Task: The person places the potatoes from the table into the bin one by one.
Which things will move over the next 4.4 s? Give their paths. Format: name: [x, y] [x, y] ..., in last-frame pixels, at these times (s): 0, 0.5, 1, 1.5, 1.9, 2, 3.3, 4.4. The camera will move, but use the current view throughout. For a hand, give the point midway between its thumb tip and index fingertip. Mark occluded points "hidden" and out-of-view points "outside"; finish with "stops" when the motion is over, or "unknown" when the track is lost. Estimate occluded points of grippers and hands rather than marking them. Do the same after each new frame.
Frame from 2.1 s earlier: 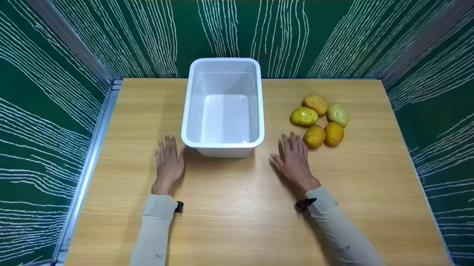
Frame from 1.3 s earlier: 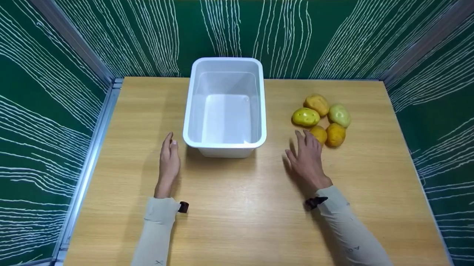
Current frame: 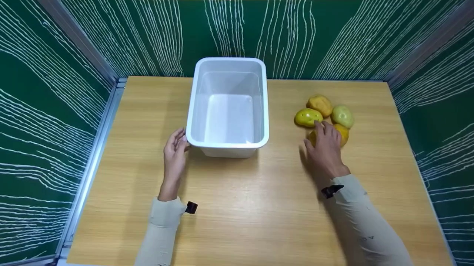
right hand: [320, 130] [323, 126] [324, 121] [324, 118] [322, 117] [322, 117] [318, 116] [315, 117]

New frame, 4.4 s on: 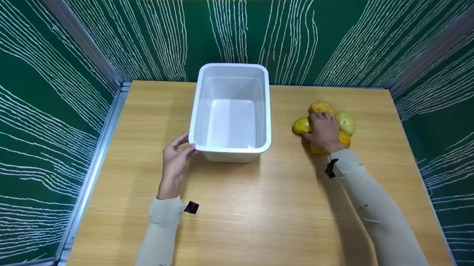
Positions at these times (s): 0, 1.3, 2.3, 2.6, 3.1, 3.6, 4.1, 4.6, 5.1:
yellow-green spotted potato: [306, 126] [304, 108] [291, 89] [285, 84] [274, 81] [265, 81] [256, 81] [250, 82] [244, 83]
right hand: [317, 123] [315, 107] [303, 86] [296, 82] [285, 79] [275, 78] [267, 79] [261, 79] [255, 82]

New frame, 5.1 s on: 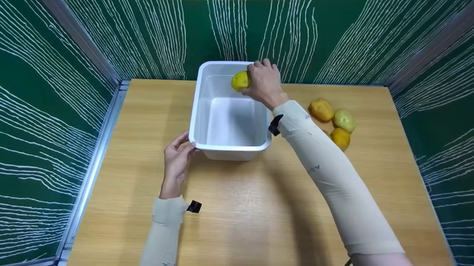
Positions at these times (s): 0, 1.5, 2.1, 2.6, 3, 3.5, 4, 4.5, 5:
yellow-green spotted potato: [244, 81] [235, 86] [238, 90] [238, 91] [238, 91] [236, 91] [231, 106] stops
right hand: [255, 79] [249, 86] [249, 91] [250, 92] [250, 91] [250, 90] [251, 85] stops

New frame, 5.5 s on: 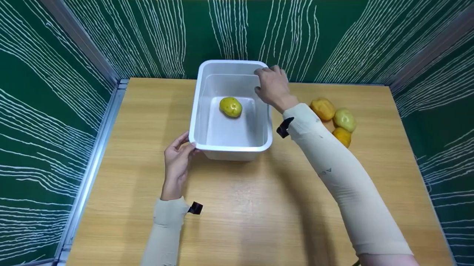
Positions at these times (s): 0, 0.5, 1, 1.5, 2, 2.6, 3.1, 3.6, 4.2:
right hand: [264, 80] [279, 81] [298, 87] [316, 96] [325, 105] [331, 110] [328, 109] stops

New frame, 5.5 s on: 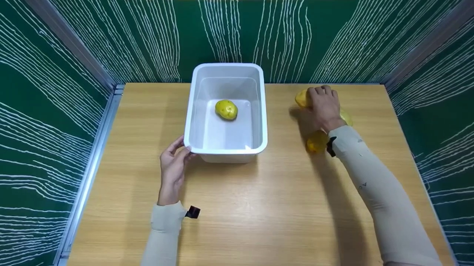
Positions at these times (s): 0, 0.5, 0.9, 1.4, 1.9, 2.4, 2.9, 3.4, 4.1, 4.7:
golden yellow potato: [307, 98] [300, 94] [295, 91] [288, 86] [280, 81] [267, 75] [256, 74] [246, 76] [238, 79] [231, 87]
right hand: [315, 99] [310, 94] [304, 90] [297, 86] [288, 81] [277, 75] [267, 74] [256, 77] [248, 78] [240, 85]

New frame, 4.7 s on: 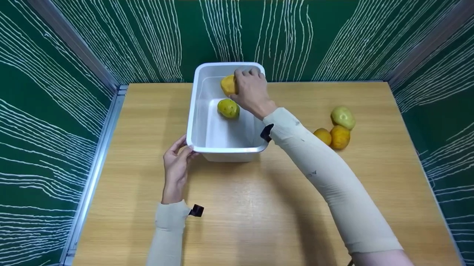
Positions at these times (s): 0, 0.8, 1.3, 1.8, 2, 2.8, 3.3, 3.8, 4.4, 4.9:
golden yellow potato: [233, 86] [220, 104] [218, 113] [217, 116] [216, 117] [213, 138] stops
right hand: [241, 84] [229, 102] [228, 111] [227, 114] [226, 114] [232, 109] [248, 92] [273, 87] [298, 99] [312, 111]

